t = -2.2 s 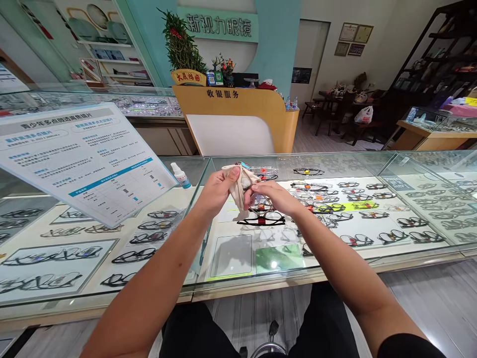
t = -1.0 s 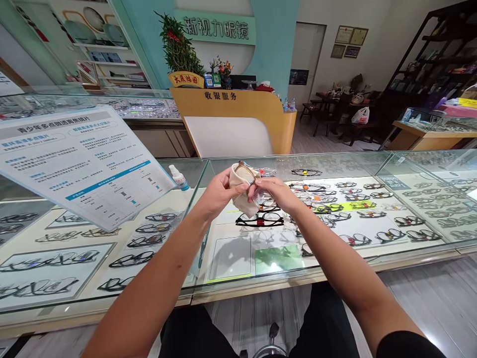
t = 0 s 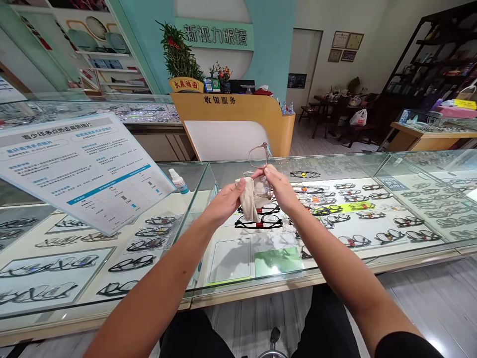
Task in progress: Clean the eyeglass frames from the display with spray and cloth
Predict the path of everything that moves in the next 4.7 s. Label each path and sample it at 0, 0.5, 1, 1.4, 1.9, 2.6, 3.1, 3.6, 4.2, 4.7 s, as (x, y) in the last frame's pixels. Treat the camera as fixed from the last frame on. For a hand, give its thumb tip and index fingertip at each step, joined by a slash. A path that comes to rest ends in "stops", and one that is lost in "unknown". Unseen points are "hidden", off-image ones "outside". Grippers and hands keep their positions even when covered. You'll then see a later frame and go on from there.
beige cleaning cloth: (250, 199) (251, 201) (251, 198) (248, 199) (250, 197) (249, 201) (240, 190) (212, 205) hidden hidden
translucent pink-brown eyeglasses: (259, 167) (252, 170) (252, 171) (251, 173) (253, 171) (253, 171) (262, 168) (262, 166) (256, 184) (254, 181)
left hand: (248, 178)/(252, 194) (253, 181)/(254, 193) (266, 196)/(258, 183) (258, 184)/(254, 183) (266, 195)/(258, 184) (264, 192)/(256, 182) (231, 166)/(238, 183) (218, 185)/(213, 192) (255, 189)/(243, 161) (256, 190)/(243, 168)
right hand: (263, 166)/(253, 181) (257, 171)/(242, 183) (256, 171)/(241, 180) (251, 174)/(234, 183) (259, 170)/(246, 181) (256, 172)/(241, 179) (263, 168)/(251, 173) (268, 164)/(260, 175) (261, 185)/(260, 198) (266, 176)/(263, 185)

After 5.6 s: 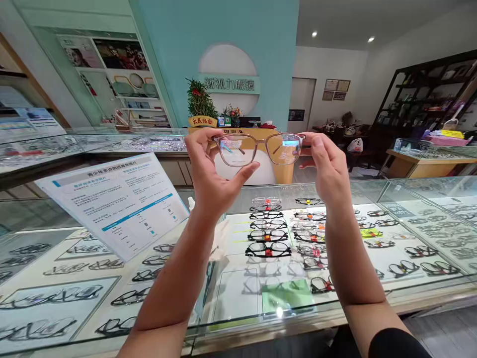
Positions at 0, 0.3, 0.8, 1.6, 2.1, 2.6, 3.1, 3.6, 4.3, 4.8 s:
translucent pink-brown eyeglasses: (261, 147) (264, 157) (264, 159) (267, 155) (270, 157) (271, 157) (265, 158) (268, 161) (266, 154) (263, 154)
left hand: (259, 168)/(223, 132) (262, 174)/(227, 139) (257, 170)/(232, 142) (261, 168)/(232, 139) (266, 172)/(238, 142) (265, 169)/(239, 146) (258, 167)/(239, 151) (267, 172)/(240, 153) (263, 171)/(237, 136) (260, 175)/(235, 138)
right hand: (313, 137)/(293, 141) (301, 149)/(291, 153) (300, 150)/(290, 156) (300, 147)/(293, 160) (302, 147)/(291, 152) (302, 146)/(294, 164) (293, 150)/(295, 175) (294, 153)/(292, 175) (298, 149)/(292, 149) (298, 148)/(290, 149)

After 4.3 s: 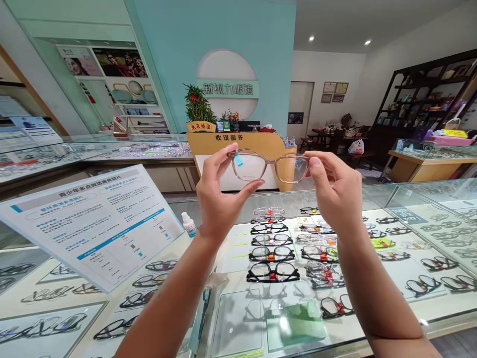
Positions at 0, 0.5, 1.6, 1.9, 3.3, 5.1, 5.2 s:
left hand: (267, 187)/(236, 146) (265, 192)/(233, 148) (266, 197)/(238, 150) (268, 191)/(248, 152) (277, 182)/(275, 183) unknown
right hand: (310, 160)/(301, 159) (312, 160)/(300, 161) (312, 160)/(297, 156) (299, 174)/(290, 169) (277, 178)/(271, 182) (326, 187)/(374, 197) (325, 187)/(373, 197)

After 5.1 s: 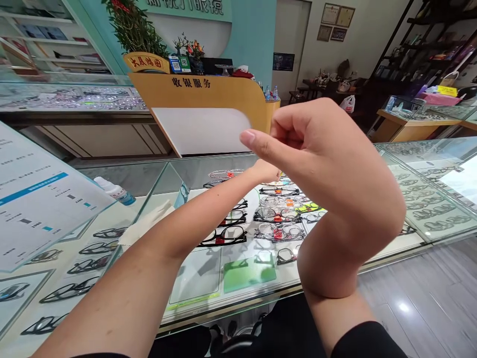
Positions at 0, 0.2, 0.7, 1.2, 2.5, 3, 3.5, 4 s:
black eyeglasses with yellow tag: hidden hidden hidden hidden (143, 112) (149, 121) (170, 127) (135, 103)
right hand: (228, 138)/(303, 156) (226, 139)/(302, 157) (247, 130)/(310, 154) (220, 72)/(279, 146) (181, 114)/(205, 131) (220, 89)/(235, 83) (196, 127)/(196, 66) (222, 145)/(196, 105)

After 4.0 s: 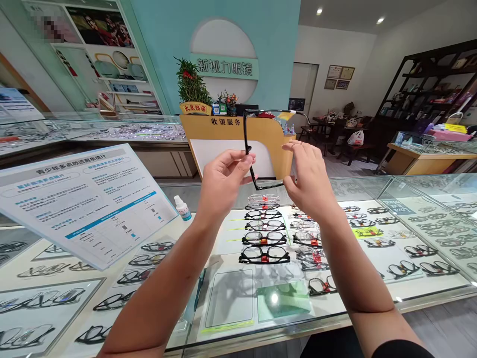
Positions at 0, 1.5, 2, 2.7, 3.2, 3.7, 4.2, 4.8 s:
black eyeglasses with yellow tag: (251, 150) (278, 191) (273, 195) (251, 215) (252, 217) (261, 208) (251, 221) (253, 217)
small white and blue spray bottle: (183, 208) (179, 203) (203, 198) (229, 221) (235, 222) (240, 224) (232, 222) (190, 205)
left hand: (258, 156)/(252, 159) (192, 201)/(176, 193) (214, 192)/(208, 193) (233, 200)/(239, 222) (239, 204)/(242, 220) (250, 213)/(246, 226) (235, 202)/(237, 218) (198, 204)/(195, 201)
right hand: (290, 175)/(278, 149) (272, 202)/(265, 192) (270, 207)/(260, 198) (252, 227)/(243, 226) (254, 227)/(242, 224) (262, 214)/(251, 211) (252, 228)/(241, 228) (254, 223)/(245, 224)

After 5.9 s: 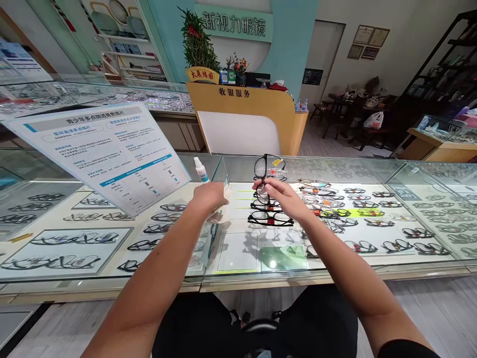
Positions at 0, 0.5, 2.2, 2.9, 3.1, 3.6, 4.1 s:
beige cleaning cloth: (218, 207) (210, 215) (252, 189) (260, 184) (260, 181) (258, 186) (258, 180)
black eyeglasses with yellow tag: (262, 180) (263, 180) (269, 175) (289, 162) stops
left hand: (228, 206)/(221, 199) (229, 195)/(220, 193) (246, 168)/(256, 173) (257, 176)/(257, 179) (254, 171)/(254, 174) (249, 168)/(250, 175) (246, 164)/(243, 166)
right hand: (263, 184)/(253, 187) (264, 184)/(253, 187) (274, 180)/(262, 180) (294, 164)/(282, 163) stops

